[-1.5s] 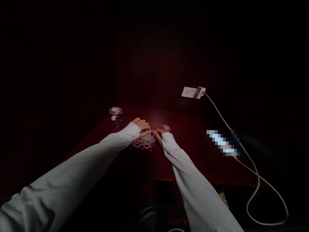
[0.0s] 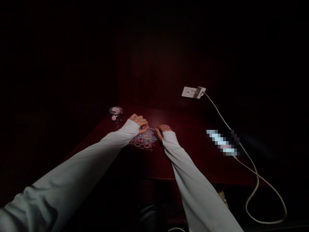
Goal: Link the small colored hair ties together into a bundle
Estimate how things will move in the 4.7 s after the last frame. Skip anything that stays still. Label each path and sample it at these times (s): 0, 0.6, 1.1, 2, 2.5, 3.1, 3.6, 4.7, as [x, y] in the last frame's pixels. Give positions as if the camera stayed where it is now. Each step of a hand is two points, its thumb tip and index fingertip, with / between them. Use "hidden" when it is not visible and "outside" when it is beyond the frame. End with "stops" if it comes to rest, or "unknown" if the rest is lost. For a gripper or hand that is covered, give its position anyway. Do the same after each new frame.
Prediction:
small bundle of linked colored hair ties: [151, 128] [152, 130] [152, 129] [152, 128] [152, 129] [150, 127] [148, 126] [145, 126]
right hand: [156, 129]/[156, 133] [153, 129]/[152, 134] [154, 128]/[153, 132] [154, 127]/[153, 132] [154, 128]/[153, 132] [156, 127]/[156, 131] [171, 121]/[170, 125] [174, 124]/[172, 127]

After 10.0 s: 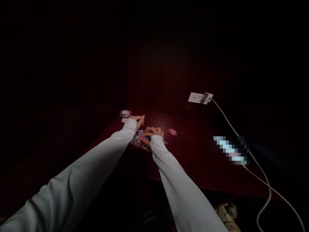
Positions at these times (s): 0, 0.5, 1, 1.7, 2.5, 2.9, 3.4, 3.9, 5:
small bundle of linked colored hair ties: [143, 123] [152, 129] [153, 130] [153, 131] [153, 131] [153, 131] [153, 130] stops
left hand: [143, 116]/[142, 125] [152, 127]/[150, 133] [152, 128]/[147, 134] [152, 131]/[148, 134] [152, 130]/[150, 134] [153, 130]/[150, 135] [153, 130]/[149, 133] [154, 133]/[151, 134] [151, 134]/[151, 133]
right hand: [139, 137]/[140, 137] [152, 131]/[151, 134] [154, 129]/[154, 132] [156, 130]/[155, 132] [155, 130]/[153, 133] [154, 130]/[152, 132] [155, 130]/[153, 134] [155, 128]/[153, 133] [157, 128]/[155, 132]

